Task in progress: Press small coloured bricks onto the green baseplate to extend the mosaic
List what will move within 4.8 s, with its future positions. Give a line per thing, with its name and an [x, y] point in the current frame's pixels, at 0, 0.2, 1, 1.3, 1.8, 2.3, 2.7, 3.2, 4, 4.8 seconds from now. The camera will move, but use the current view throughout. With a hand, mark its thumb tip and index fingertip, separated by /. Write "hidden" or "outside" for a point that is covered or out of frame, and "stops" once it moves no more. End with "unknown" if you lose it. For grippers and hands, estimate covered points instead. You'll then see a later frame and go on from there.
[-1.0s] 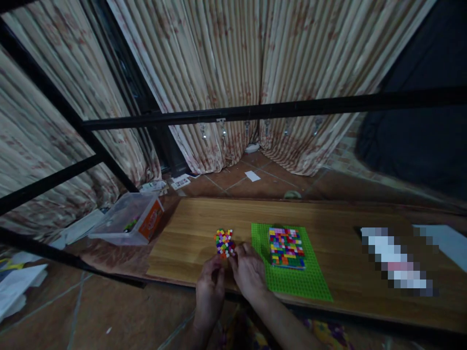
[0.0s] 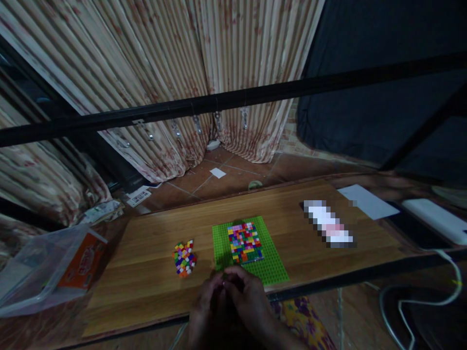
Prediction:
small pink brick: hidden hidden [229, 271] [225, 253] [229, 243] [231, 242] [229, 240] [229, 239] hidden hidden
left hand: [221, 289]/[222, 275] [225, 288]/[230, 281] [230, 274]/[234, 268] [227, 254]/[227, 251] [230, 245]/[233, 241] [232, 245]/[232, 242] [230, 241]/[231, 240] [232, 239]/[231, 239] [222, 243]/[225, 243] [191, 266]/[195, 262]
right hand: [226, 284]/[221, 275] [229, 284]/[228, 282] [238, 273]/[236, 275] [255, 267]/[255, 268] [270, 257]/[272, 258] [271, 259]/[271, 259] [271, 259]/[271, 259] [270, 259]/[270, 258] [269, 260]/[269, 260] [268, 261]/[267, 261]

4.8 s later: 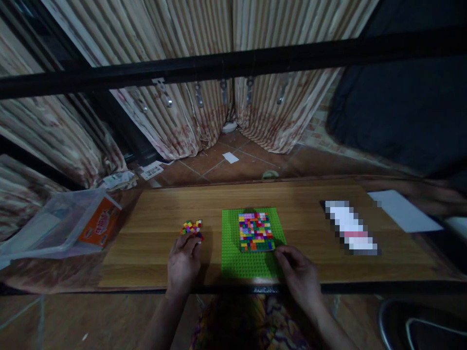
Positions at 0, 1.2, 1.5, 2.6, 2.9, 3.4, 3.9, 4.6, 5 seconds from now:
left hand: [198, 244]/[202, 241] [241, 232]/[244, 231] [245, 230]/[248, 230] [245, 231]/[250, 231] [244, 234]/[249, 230] [247, 236]/[250, 231] [245, 235]/[250, 231] [233, 218]/[233, 209] [246, 221]/[245, 210]
right hand: [279, 253]/[276, 253] [279, 255]/[274, 254] [279, 255]/[274, 255] [278, 256]/[274, 254] [278, 256]/[275, 254] [278, 256]/[274, 255] [278, 257]/[274, 255] [282, 227]/[279, 221] [261, 215]/[260, 204]

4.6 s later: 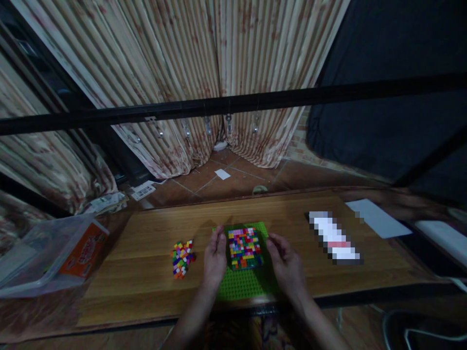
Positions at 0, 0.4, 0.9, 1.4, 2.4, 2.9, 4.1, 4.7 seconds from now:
small red brick: hidden hidden hidden hidden hidden hidden [242, 283] [237, 243]
left hand: [222, 235]/[223, 227] [235, 238]/[234, 227] [236, 236]/[236, 229] [232, 235]/[237, 230] [216, 251]/[218, 238] [191, 260]/[198, 258] [240, 287]/[241, 290] [205, 260]/[209, 265]
right hand: [268, 242]/[267, 235] [249, 230]/[248, 220] [250, 232]/[248, 222] [250, 233]/[248, 223] [250, 235]/[250, 226] [250, 235]/[250, 226] [244, 280]/[242, 284] [240, 246]/[235, 246]

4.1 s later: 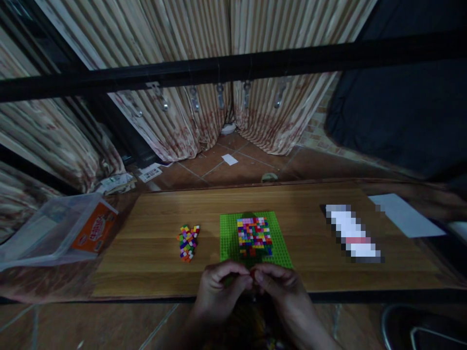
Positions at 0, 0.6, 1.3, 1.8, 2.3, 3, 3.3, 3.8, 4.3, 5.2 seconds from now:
small red brick: [252, 274] [246, 232] [246, 233] [246, 231] [263, 237] [258, 240] [255, 247] [251, 259] [250, 264] [248, 232]
small dark purple brick: hidden hidden hidden [209, 241] [209, 241] [209, 241] [217, 246] [235, 256] hidden hidden
left hand: [250, 278]/[250, 281] [212, 247]/[216, 252] [210, 243]/[214, 249] [229, 242]/[235, 234] [245, 231]/[239, 220] [243, 232]/[234, 221] [209, 244]/[211, 236] [235, 257]/[237, 256] [251, 264]/[249, 269] [236, 237]/[237, 234]
right hand: [255, 273]/[252, 275] [249, 235]/[244, 235] [248, 234]/[244, 238] [250, 234]/[245, 232] [265, 240]/[262, 238] [260, 244]/[259, 240] [257, 253]/[254, 248] [255, 267]/[249, 260] [252, 271]/[246, 267] [251, 235]/[247, 234]

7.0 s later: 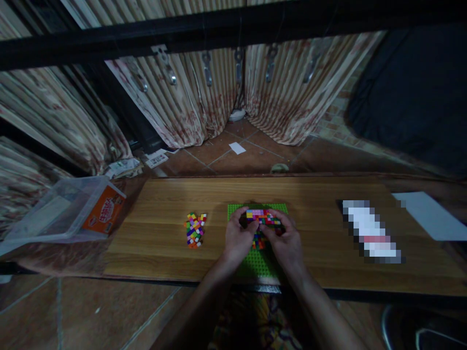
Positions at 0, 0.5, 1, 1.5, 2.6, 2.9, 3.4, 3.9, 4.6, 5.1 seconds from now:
left hand: [256, 222]/[250, 209] [257, 222]/[250, 208] [256, 222]/[249, 207] [257, 224]/[251, 207] [254, 226]/[251, 209] [254, 226]/[250, 208] [254, 226]/[251, 210] [251, 224]/[249, 211] [208, 241]/[207, 232] [187, 259]/[191, 249]
right hand: [264, 224]/[268, 212] [264, 225]/[268, 212] [264, 225]/[268, 211] [264, 224]/[268, 211] [263, 224]/[267, 212] [260, 223]/[267, 212] [261, 224]/[266, 213] [261, 221]/[266, 213] [232, 243]/[224, 239] [201, 247]/[198, 249]

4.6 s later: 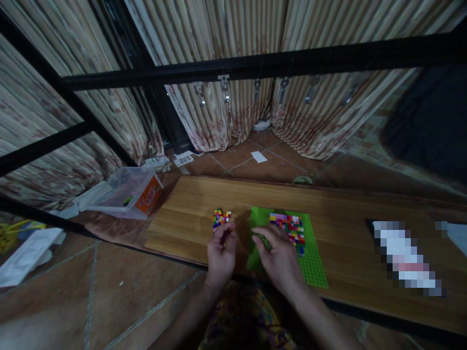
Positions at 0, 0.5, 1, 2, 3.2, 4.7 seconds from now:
small white brick: hidden hidden [241, 246] [285, 228] hidden hidden
small orange brick: hidden hidden [237, 246] hidden [236, 227] [236, 227]
left hand: [235, 232]/[235, 225] [213, 245]/[217, 238] [239, 250]/[239, 249] [242, 233]/[247, 231] [279, 224]/[273, 209] [282, 226]/[275, 210]
right hand: [257, 237]/[250, 232] [225, 238]/[222, 240] [242, 249]/[239, 247] [287, 228]/[281, 227] [290, 227]/[301, 215] [288, 227]/[298, 214]

